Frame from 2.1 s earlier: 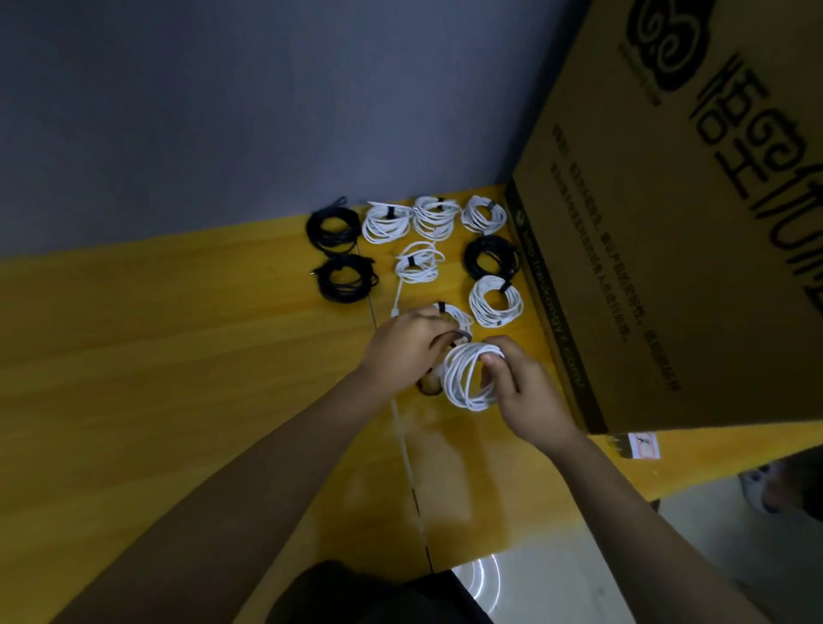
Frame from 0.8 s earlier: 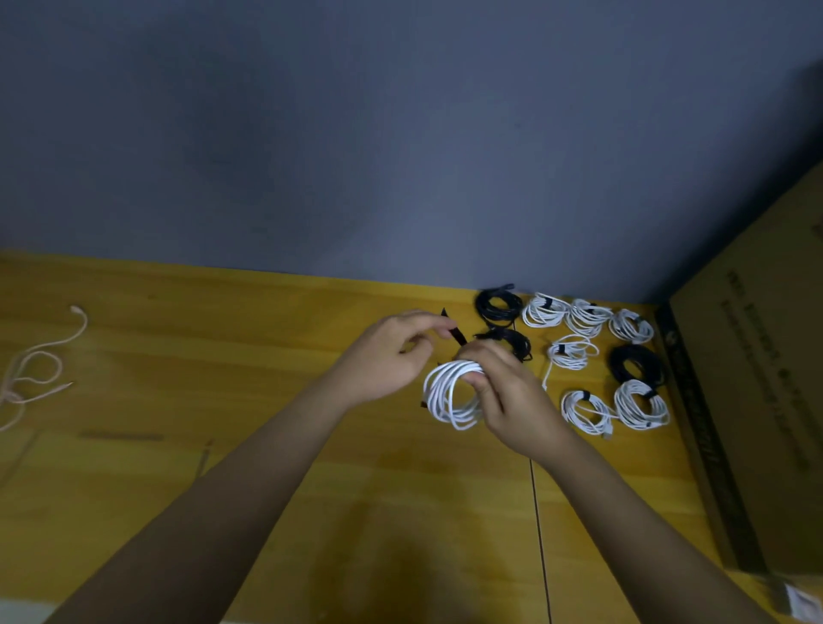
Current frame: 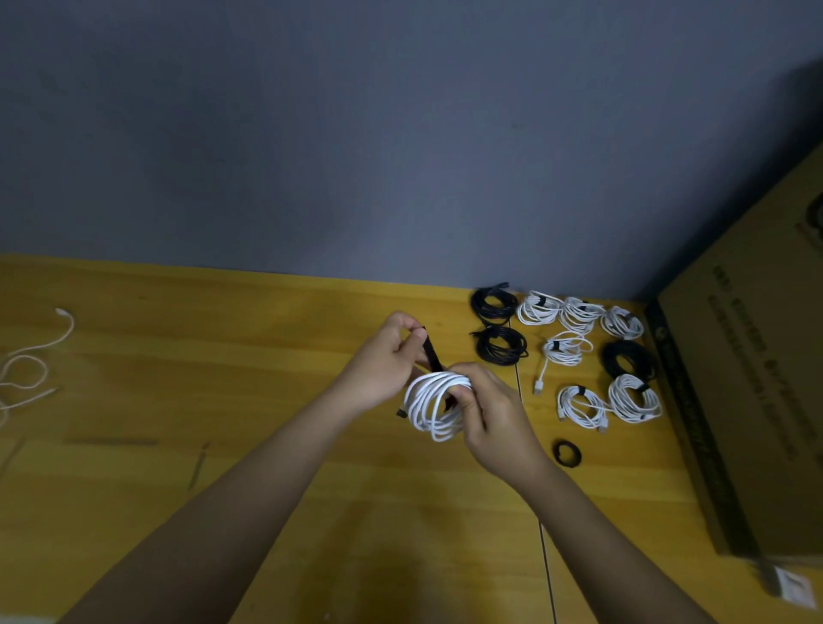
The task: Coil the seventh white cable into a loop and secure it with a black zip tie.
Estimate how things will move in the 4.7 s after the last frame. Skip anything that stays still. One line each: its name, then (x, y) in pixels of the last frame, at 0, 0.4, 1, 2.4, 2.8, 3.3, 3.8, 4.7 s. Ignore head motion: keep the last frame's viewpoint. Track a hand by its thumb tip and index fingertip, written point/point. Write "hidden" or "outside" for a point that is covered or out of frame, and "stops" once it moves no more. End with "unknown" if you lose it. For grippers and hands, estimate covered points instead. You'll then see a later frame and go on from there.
white cable: (433, 404) (438, 390) (446, 369) (467, 350) (474, 348) (473, 347) (474, 359) (523, 414)
black cable tie strap: (432, 354) (446, 353) (471, 338) (489, 305) (494, 305) (497, 306) (500, 333) (547, 398)
left hand: (425, 328)/(426, 336) (437, 315)/(437, 319) (455, 338)/(467, 320) (476, 306)/(495, 285) (485, 315)/(501, 294) (487, 315)/(475, 278) (493, 331)/(493, 301) (500, 386)/(496, 391)
right hand: (455, 376)/(442, 374) (460, 360)/(449, 367) (467, 340)/(458, 340) (501, 325)/(494, 315) (511, 314)/(497, 305) (499, 294)/(517, 277) (495, 338)/(485, 346) (544, 394)/(539, 401)

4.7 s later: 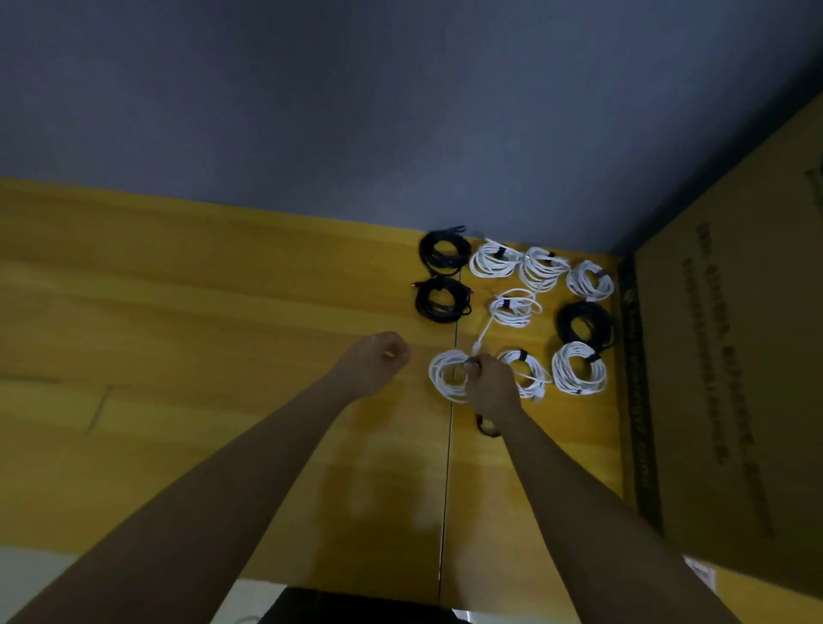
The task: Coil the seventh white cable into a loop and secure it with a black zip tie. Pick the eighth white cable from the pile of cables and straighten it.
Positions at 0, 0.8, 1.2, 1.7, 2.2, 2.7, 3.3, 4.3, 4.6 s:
white cable: (451, 376) (465, 358) stops
left hand: (407, 351)/(407, 356) (206, 318)/(211, 322) outside outside outside outside outside outside outside
right hand: (469, 359)/(467, 365) (313, 302)/(316, 295) outside outside outside outside outside outside outside

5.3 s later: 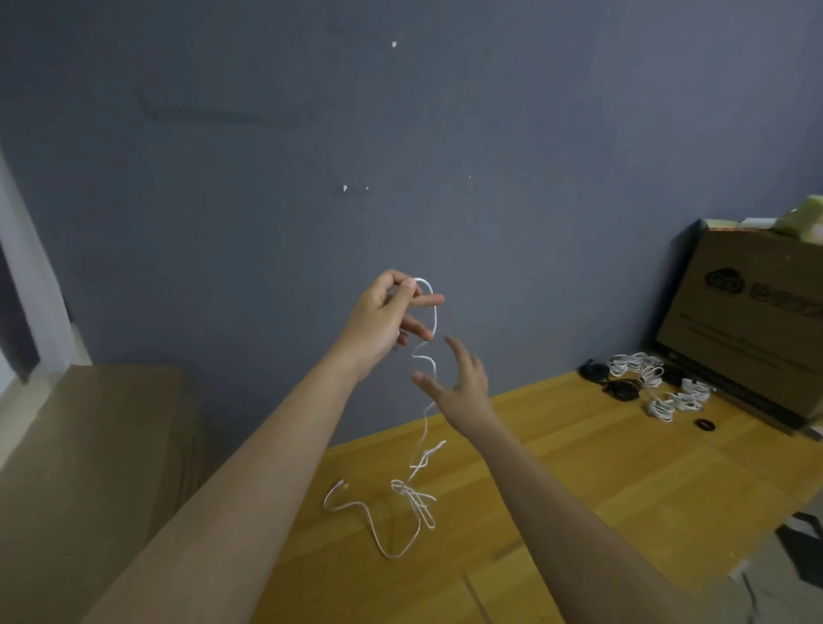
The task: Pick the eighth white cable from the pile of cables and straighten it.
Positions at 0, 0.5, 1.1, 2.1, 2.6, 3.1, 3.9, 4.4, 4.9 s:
white cable: (417, 476) (464, 401) (434, 507) (449, 539) (427, 511) (505, 413) (446, 551) (472, 452) (414, 508)
left hand: (408, 278)/(411, 295) (440, 119)/(445, 118) (419, 291)/(425, 295) (399, 314)/(414, 334) (405, 322)/(409, 332) (394, 236)/(405, 249) (388, 366)/(389, 377) (416, 393)/(408, 422) (413, 362)/(417, 372)
right hand: (415, 372)/(440, 341) (479, 198)/(460, 206) (432, 372)/(430, 375) (427, 414)/(411, 421) (438, 437)/(430, 442) (490, 276)/(476, 300) (395, 471)/(404, 475) (455, 397)/(459, 401) (406, 448)/(405, 466)

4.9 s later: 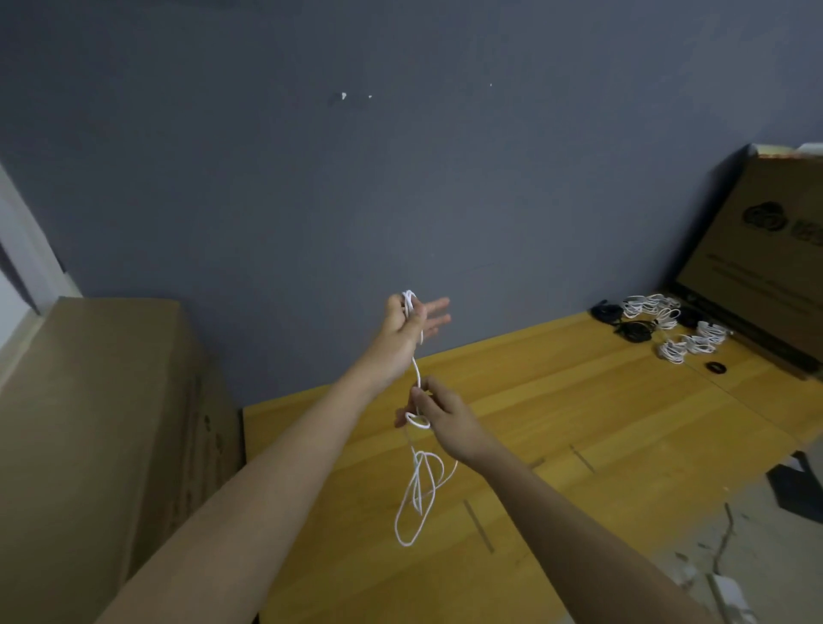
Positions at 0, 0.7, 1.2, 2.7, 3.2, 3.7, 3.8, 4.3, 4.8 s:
white cable: (419, 450) (450, 356) (418, 356) (499, 206) (488, 249) (420, 297) (417, 239) (431, 252) (435, 355)
left hand: (421, 301)/(424, 312) (388, 323)/(366, 334) (458, 221)/(429, 248) (505, 192)/(493, 223) (394, 207)/(396, 234) (428, 186)/(429, 191) (440, 250)/(432, 246) (443, 240)/(454, 270) (456, 366)/(429, 378)
right hand: (411, 390)/(410, 407) (503, 372)/(496, 376) (460, 281)/(462, 241) (509, 202)/(499, 216) (503, 247)/(491, 278) (417, 340)/(412, 358) (421, 358)/(429, 369) (425, 386)/(420, 383) (500, 326)/(490, 322)

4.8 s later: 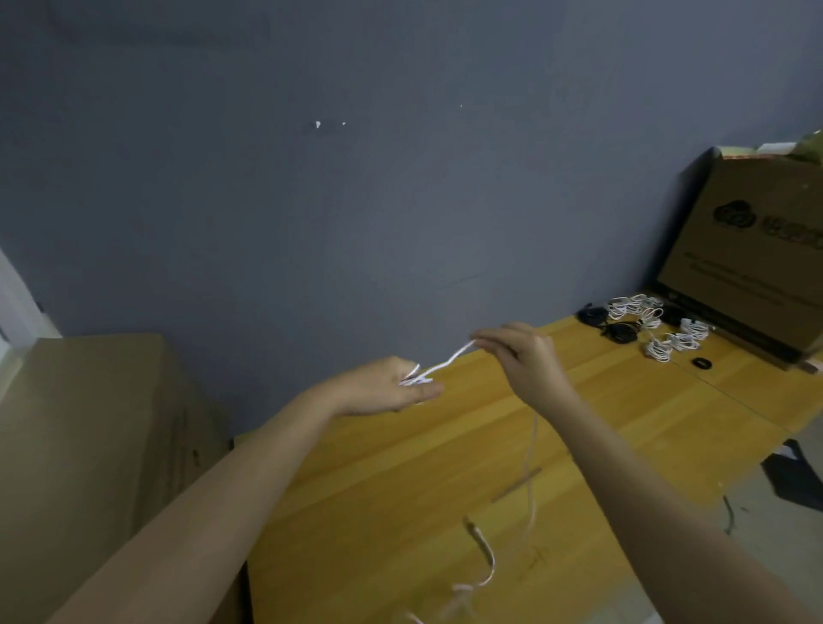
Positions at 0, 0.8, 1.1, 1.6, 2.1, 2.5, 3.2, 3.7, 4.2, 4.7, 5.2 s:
white cable: (422, 374) (453, 388) (472, 327) (444, 362) (423, 307) (462, 389) (460, 369) (463, 395) (427, 371) (463, 461) (499, 387)
left hand: (442, 385)/(417, 398) (475, 354)/(450, 392) (479, 300)/(490, 324) (471, 363)/(440, 388) (448, 305)/(453, 305) (475, 369)/(457, 412) (484, 343)/(452, 377) (464, 368)/(462, 388) (419, 346)/(433, 375) (486, 422)/(466, 459) (507, 392)/(499, 400)
right hand: (483, 341)/(474, 338) (500, 340)/(489, 347) (439, 383)/(444, 410) (472, 359)/(469, 365) (423, 428)/(423, 433) (468, 368)/(462, 361) (485, 347)/(456, 370) (478, 353)/(453, 395) (421, 465)/(419, 467) (486, 412)/(484, 416) (537, 457)/(528, 461)

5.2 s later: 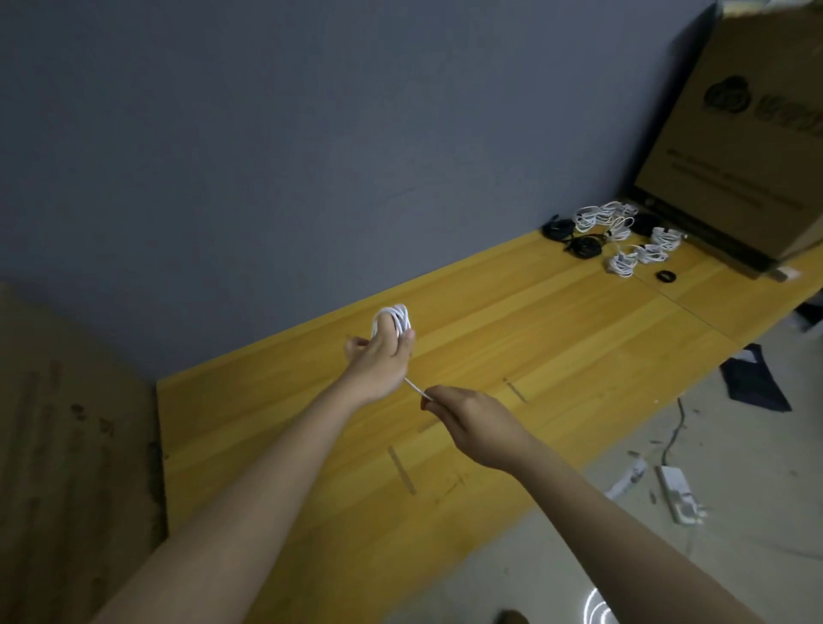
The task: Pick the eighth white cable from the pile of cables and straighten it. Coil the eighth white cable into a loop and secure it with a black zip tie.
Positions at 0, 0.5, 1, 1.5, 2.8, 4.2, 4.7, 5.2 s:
white cable: (393, 323) (608, 336) (628, 267) (660, 253) (707, 233) (727, 163) (716, 176) (744, 149)
black cable tie strap: (666, 275) (666, 275) (666, 275) (666, 275) (680, 229) (673, 179) (697, 149) (717, 136)
left hand: (404, 328)/(398, 337) (617, 301)/(607, 333) (613, 248)/(614, 267) (652, 232)/(636, 253) (670, 231)/(670, 235) (656, 175)/(655, 168) (678, 150)/(683, 144) (697, 153)/(687, 161)
right hand: (427, 399)/(423, 402) (609, 313)/(609, 314) (647, 243)/(611, 258) (671, 218)/(644, 259) (690, 231)/(697, 232) (707, 149)/(712, 156) (698, 161)/(698, 171) (719, 134)/(733, 141)

